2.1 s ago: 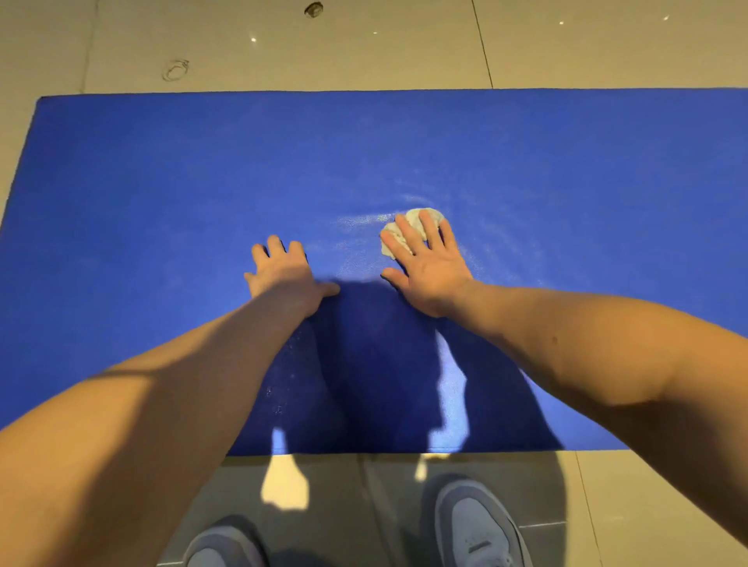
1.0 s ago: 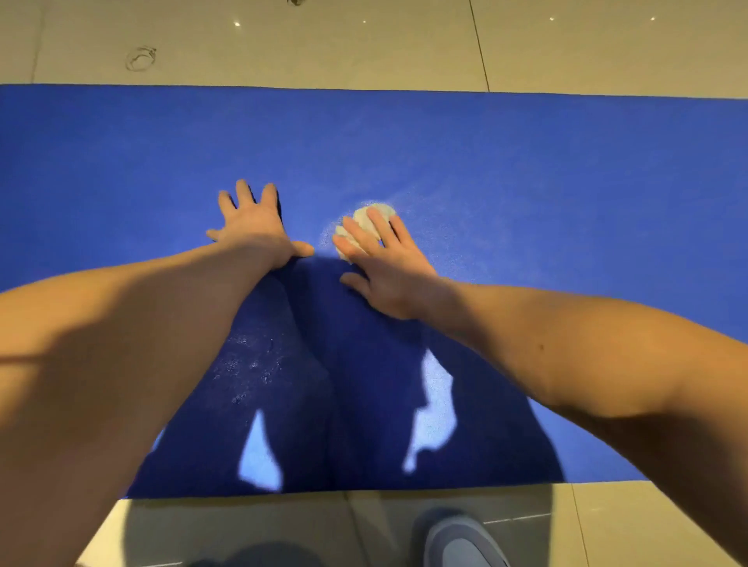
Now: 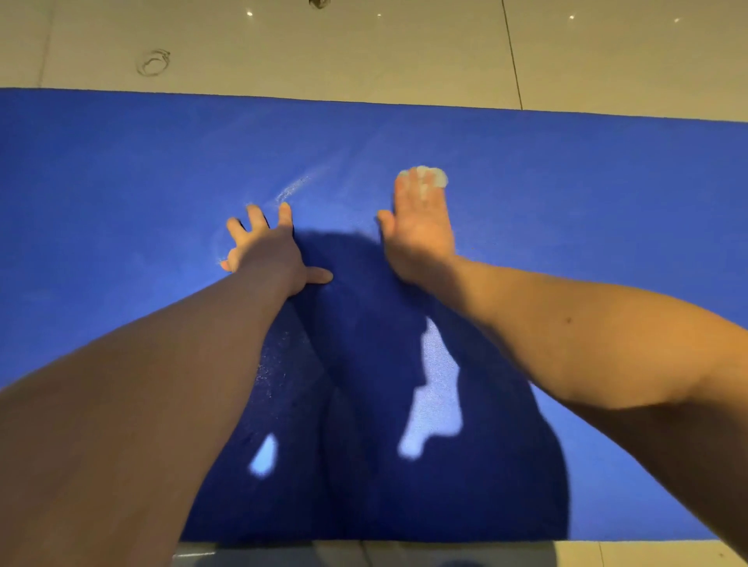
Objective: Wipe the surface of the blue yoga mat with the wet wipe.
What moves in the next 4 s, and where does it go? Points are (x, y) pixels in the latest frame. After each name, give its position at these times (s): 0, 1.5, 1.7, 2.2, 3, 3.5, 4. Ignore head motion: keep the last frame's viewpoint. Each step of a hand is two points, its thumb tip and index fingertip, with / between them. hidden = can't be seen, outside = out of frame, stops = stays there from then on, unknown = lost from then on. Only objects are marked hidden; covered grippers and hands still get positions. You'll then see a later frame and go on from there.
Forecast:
white wet wipe: (423, 179) (353, 130) (398, 115) (330, 121) (345, 149) (379, 177) (426, 175)
left hand: (334, 281)/(287, 206) (332, 279)/(284, 202) (333, 279)/(284, 201) (330, 276)/(283, 198) (335, 278)/(286, 200) (337, 279)/(284, 199) (304, 293)/(249, 226)
right hand: (383, 221)/(396, 207) (325, 172)/(336, 147) (373, 145)/(387, 111) (309, 158)/(322, 134) (344, 178)/(347, 151) (357, 210)/(367, 186) (388, 208)/(405, 175)

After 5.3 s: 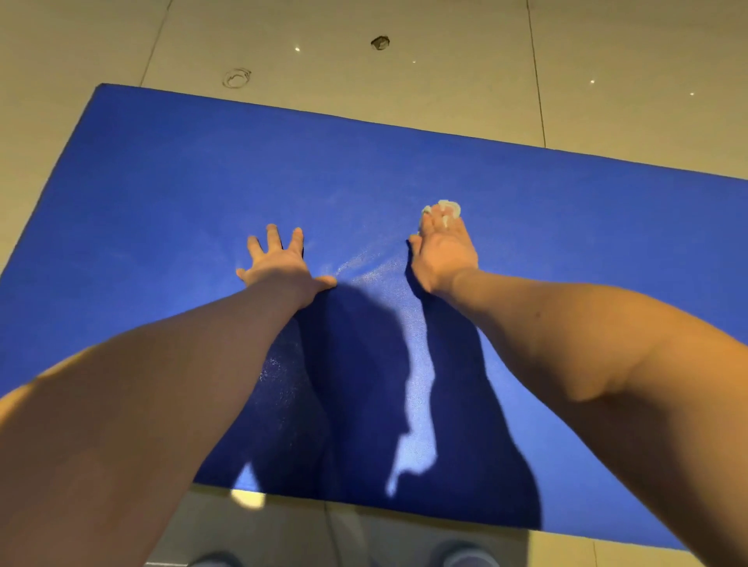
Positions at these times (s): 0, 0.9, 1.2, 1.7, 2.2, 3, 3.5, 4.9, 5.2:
white wet wipe: (444, 213) (366, 261) (397, 259) (345, 296) (424, 294) (420, 333) (393, 358) (353, 468) (370, 484)
left hand: (336, 282)/(297, 230) (325, 329)/(287, 269) (323, 331)/(285, 270) (311, 377)/(273, 317) (307, 397)/(268, 339) (306, 415)/(266, 351) (294, 434)/(260, 377) (272, 457)/(243, 405) (272, 459)/(243, 412)
right hand: (418, 234)/(434, 211) (351, 307)/(354, 285) (386, 291)/(388, 255) (329, 344)/(339, 316) (390, 323)/(414, 288) (384, 367)/(409, 328) (376, 395)/(390, 348) (357, 523)/(348, 463) (366, 551)/(362, 486)

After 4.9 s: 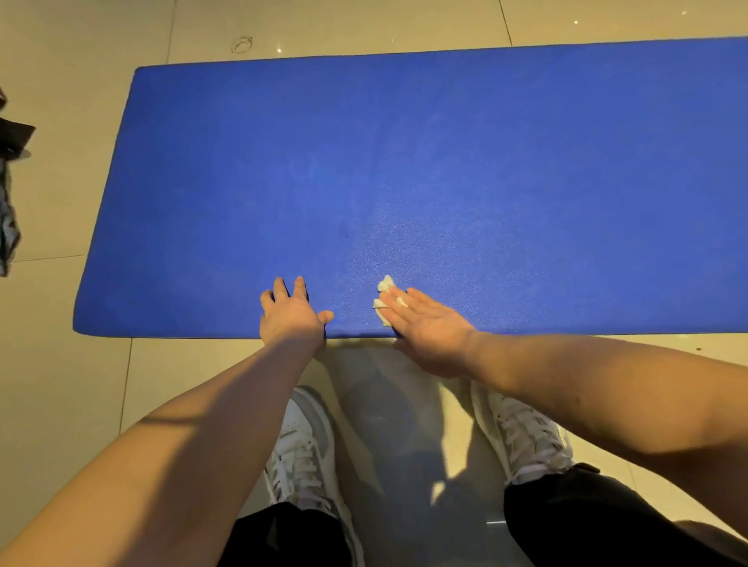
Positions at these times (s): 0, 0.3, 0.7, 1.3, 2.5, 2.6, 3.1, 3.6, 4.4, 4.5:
white wet wipe: (388, 299) (403, 308) (353, 317) (350, 317) (382, 273) (379, 264) (369, 239) (303, 259) (350, 244) (349, 234)
left hand: (325, 309)/(296, 276) (325, 311)/(297, 282) (315, 315)/(295, 292) (302, 317)/(279, 298) (348, 281)/(334, 279) (355, 262)/(352, 280) (345, 250)/(341, 248) (276, 249)/(284, 248) (304, 251)/(296, 233) (300, 247)/(293, 230)
right hand: (397, 336)/(384, 298) (408, 354)/(398, 314) (374, 353)/(352, 323) (390, 349)/(351, 325) (391, 264)/(387, 276) (390, 253)/(390, 263) (408, 228)/(415, 223) (337, 262)/(332, 260) (367, 244)/(368, 242) (359, 239)/(366, 219)

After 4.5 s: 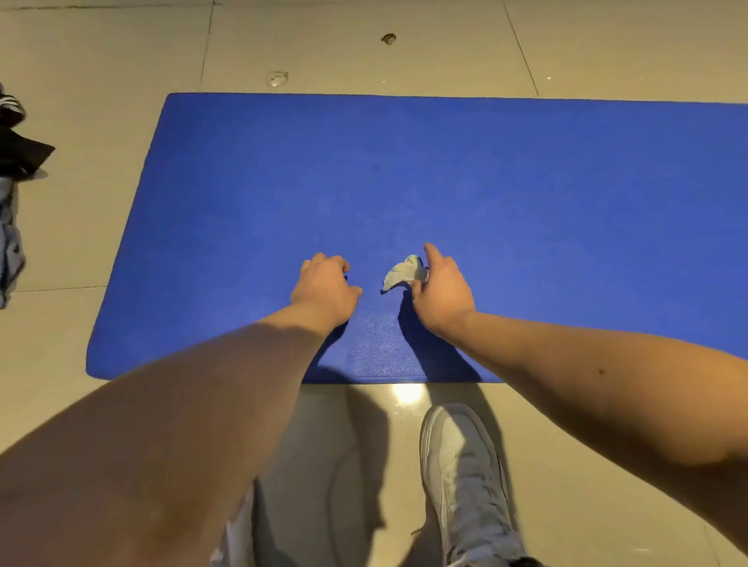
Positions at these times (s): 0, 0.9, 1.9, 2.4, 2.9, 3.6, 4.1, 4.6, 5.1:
white wet wipe: (404, 274) (410, 242) (387, 207) (369, 201) (418, 166) (398, 140) (421, 114) (413, 98) (341, 101)
left hand: (353, 286)/(341, 267) (339, 307)/(296, 243) (340, 256)/(304, 221) (338, 261)/(301, 219) (336, 219)/(303, 170) (334, 208)/(294, 155) stops
right hand: (418, 280)/(422, 259) (375, 272)/(393, 241) (381, 235)/(389, 206) (349, 236)/(357, 205) (379, 185)/(402, 166) (366, 157)/(389, 136) (388, 125)/(414, 115) (387, 112)/(413, 99) (328, 117)/(341, 102)

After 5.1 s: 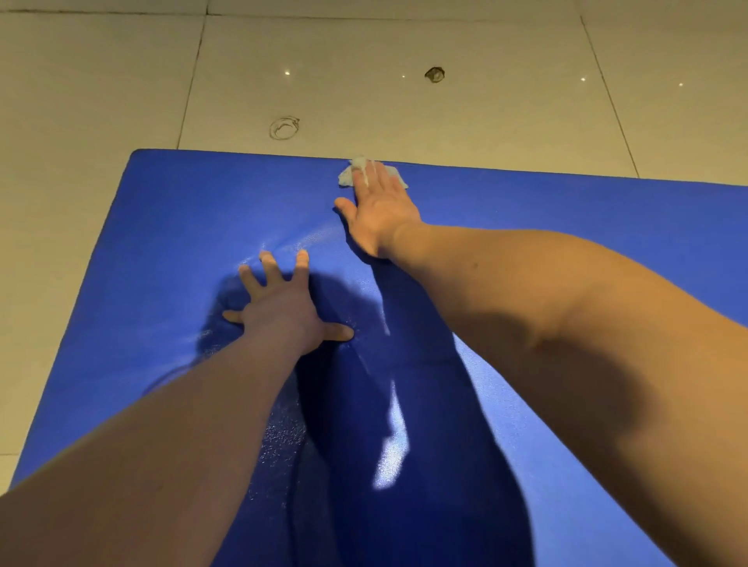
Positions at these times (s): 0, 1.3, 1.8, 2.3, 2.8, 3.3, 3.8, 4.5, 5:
white wet wipe: (369, 175) (428, 210) (421, 237) (373, 278) (449, 275) (394, 343) (389, 344) (418, 322) (426, 320)
left hand: (354, 336)/(303, 251) (355, 339)/(302, 250) (348, 343)/(292, 266) (336, 377)/(282, 303) (339, 428)/(283, 346) stops
right hand: (350, 199)/(369, 172) (398, 237)/(426, 208) (412, 276)/(428, 235) (354, 324)/(371, 277) (426, 312)/(445, 275) (404, 348)/(401, 356) (412, 342)/(409, 335) (432, 331)/(426, 325) (444, 330)/(437, 333)

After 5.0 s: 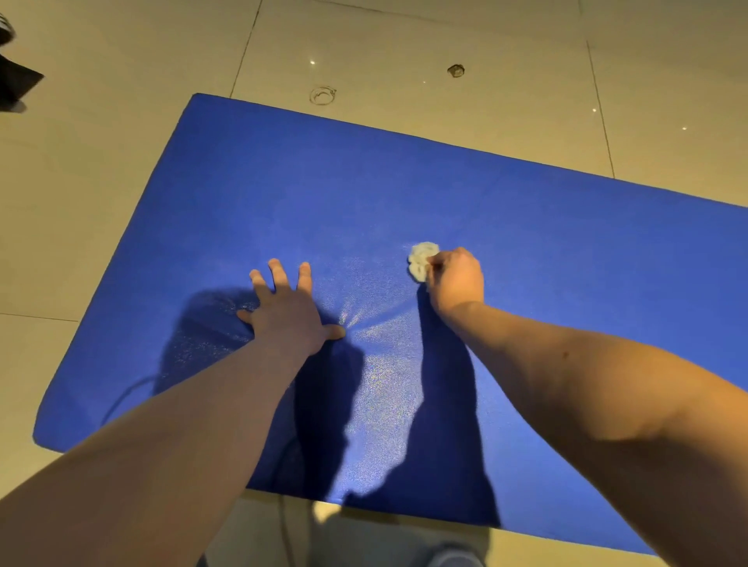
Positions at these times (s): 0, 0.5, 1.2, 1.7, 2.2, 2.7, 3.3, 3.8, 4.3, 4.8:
white wet wipe: (423, 261) (362, 284) (384, 285) (350, 265) (461, 275) (405, 311) (339, 353) (415, 355) (432, 385) (418, 423)
left hand: (345, 332)/(304, 263) (344, 331)/(303, 261) (316, 359)/(278, 297) (317, 355)/(281, 294) (314, 361)/(279, 300) (291, 401)/(259, 341) (293, 423)/(261, 351) (294, 418)/(259, 347) (298, 433)/(274, 375) (300, 439)/(274, 374)
right hand: (437, 269)/(430, 273) (374, 290)/(368, 290) (354, 315)/(383, 276) (326, 307)/(347, 267) (421, 303)/(452, 275) (385, 353)/(404, 307) (328, 405)/(335, 351) (384, 403)/(400, 356) (427, 416)/(435, 370) (428, 408)/(427, 387)

